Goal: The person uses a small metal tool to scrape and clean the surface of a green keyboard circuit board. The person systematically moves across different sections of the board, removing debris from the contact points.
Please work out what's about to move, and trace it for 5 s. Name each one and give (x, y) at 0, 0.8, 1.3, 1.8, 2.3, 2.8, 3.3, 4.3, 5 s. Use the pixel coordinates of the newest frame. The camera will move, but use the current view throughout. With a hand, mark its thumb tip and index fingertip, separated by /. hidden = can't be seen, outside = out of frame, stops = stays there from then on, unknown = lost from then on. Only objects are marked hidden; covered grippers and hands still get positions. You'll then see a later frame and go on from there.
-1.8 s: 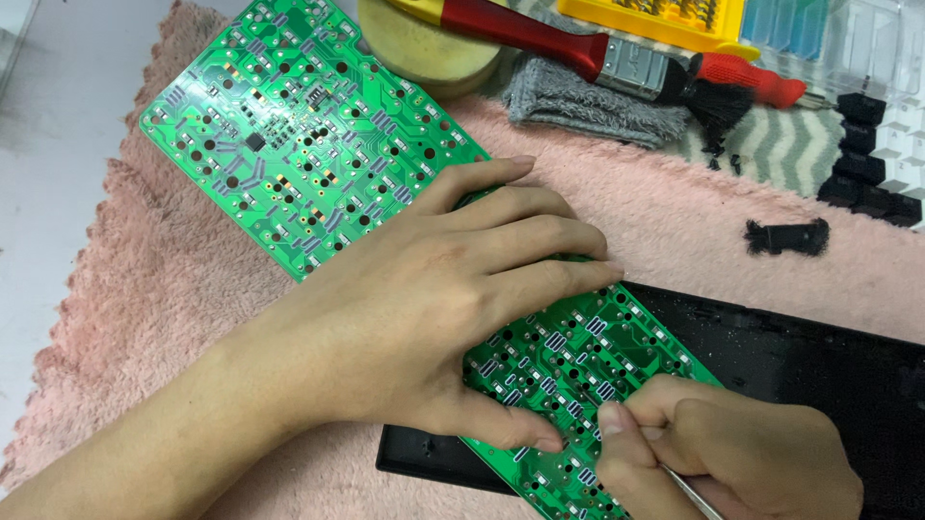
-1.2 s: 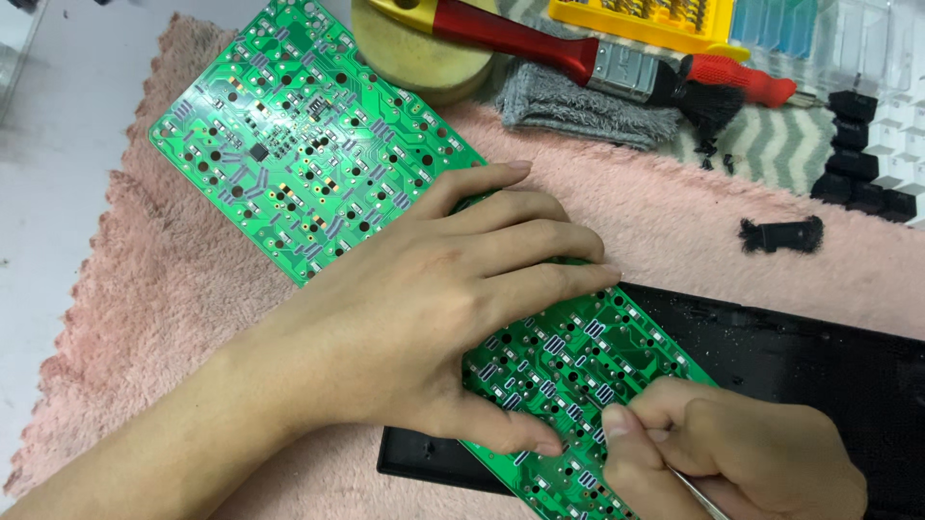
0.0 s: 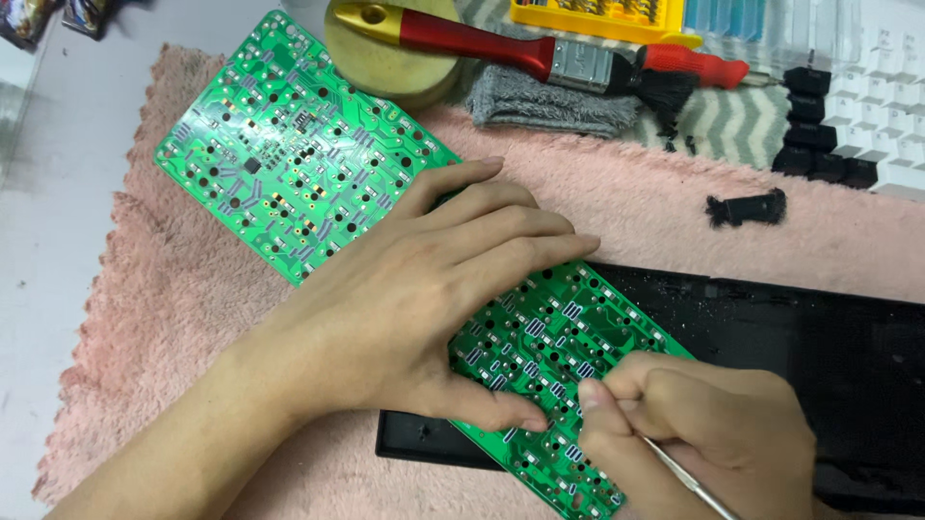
right hand: (580, 378)/(668, 460) (581, 378)/(680, 452) (578, 382)/(687, 447) (578, 385)/(673, 464) (580, 389)/(689, 458) (576, 394)/(679, 453) (575, 391)/(671, 453) (579, 389)/(682, 455) (575, 392)/(673, 454)

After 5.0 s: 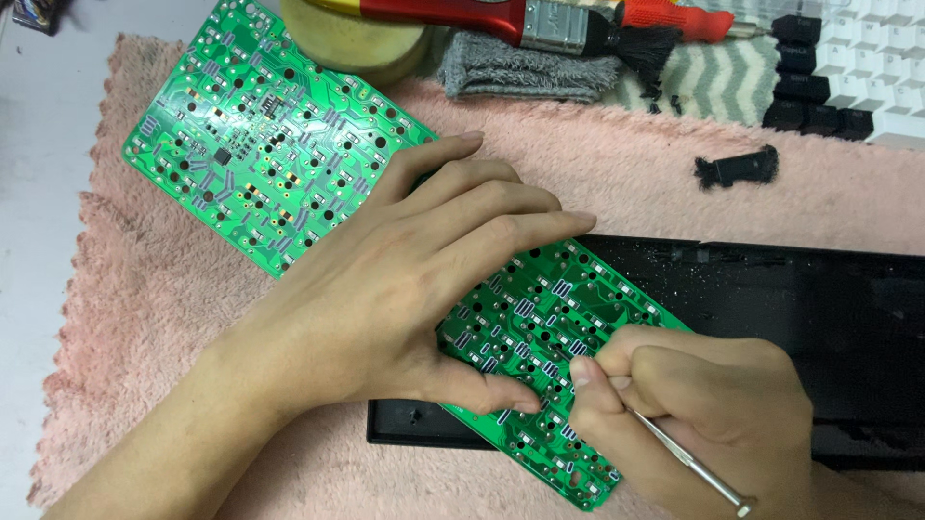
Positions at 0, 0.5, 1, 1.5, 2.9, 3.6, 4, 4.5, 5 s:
small silver precision screwdriver: (652, 428) (655, 427) (657, 433) (661, 437) (663, 437) (661, 432) (661, 431) (670, 433) (656, 432)
left hand: (545, 417)/(579, 228) (548, 422)/(574, 303) (550, 429)/(575, 307) (549, 430)/(575, 307) (549, 425)/(574, 299) (556, 416)/(585, 293) (556, 409)/(590, 290) (556, 412)/(588, 280) (547, 415)/(582, 261)
right hand: (571, 370)/(671, 425) (573, 362)/(680, 434) (575, 368)/(674, 443) (578, 369)/(679, 441) (578, 372)/(679, 441) (580, 368)/(686, 425) (577, 361)/(677, 424) (584, 364)/(694, 434) (575, 369)/(683, 422)

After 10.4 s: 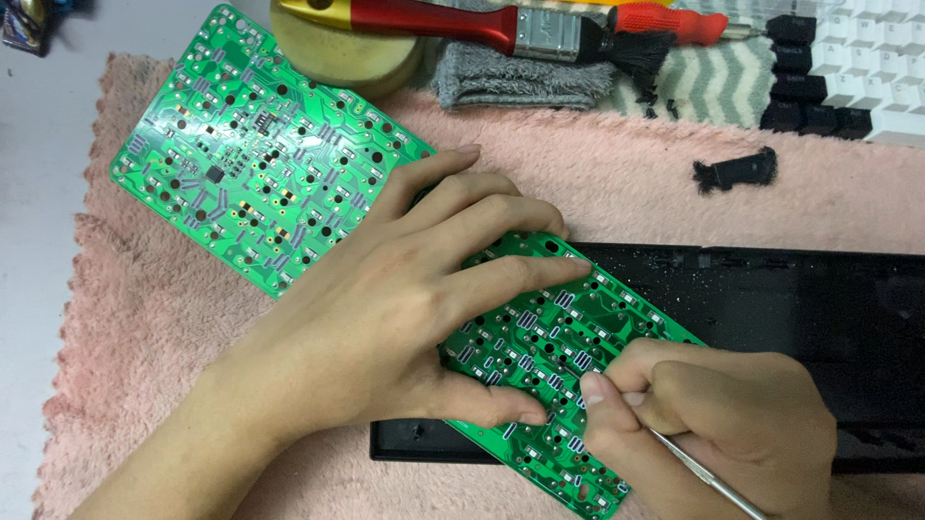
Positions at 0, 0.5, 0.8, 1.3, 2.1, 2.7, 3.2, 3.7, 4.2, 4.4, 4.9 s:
small silver precision screwdriver: (666, 443) (657, 442) (656, 443) (661, 449) (664, 443) (659, 450) (659, 447) (659, 446) (677, 450) (735, 411) (730, 313)
right hand: (585, 375)/(661, 445) (588, 374)/(676, 439) (581, 377)/(661, 438) (594, 377)/(682, 438) (581, 379)/(700, 436) (594, 373)/(693, 447) (584, 382)/(660, 438) (586, 379)/(679, 435) (595, 382)/(639, 444) (622, 353)/(711, 409) (656, 328)/(614, 318)

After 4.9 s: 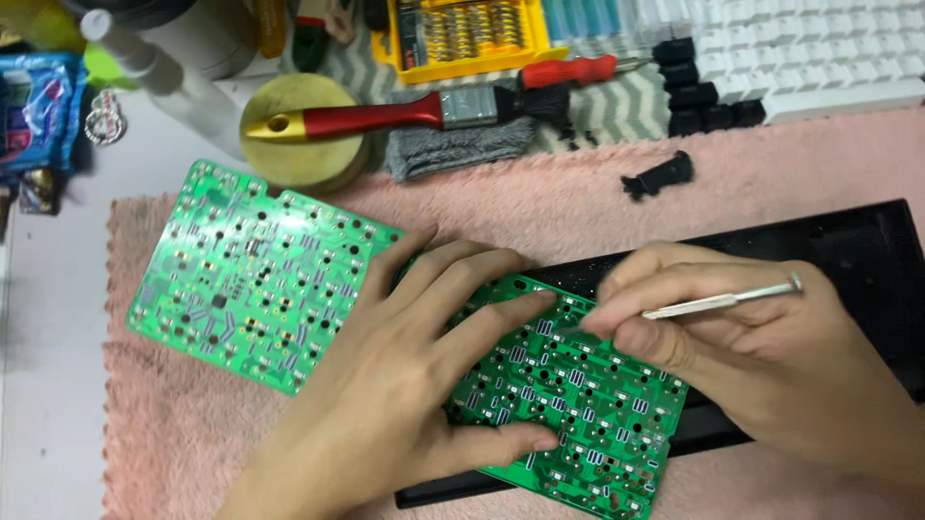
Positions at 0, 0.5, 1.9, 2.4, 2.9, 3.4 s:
small silver precision screwdriver: (679, 308) (611, 308) (612, 330) (612, 328) (620, 328) (621, 325)
left hand: (565, 444)/(548, 302) (568, 441)/(550, 292) (563, 410)/(552, 287) stops
right hand: (622, 336)/(588, 335) (578, 349)/(564, 288) (569, 378)/(582, 337) (569, 373)/(581, 341) (576, 377)/(588, 341) (578, 371)/(590, 342)

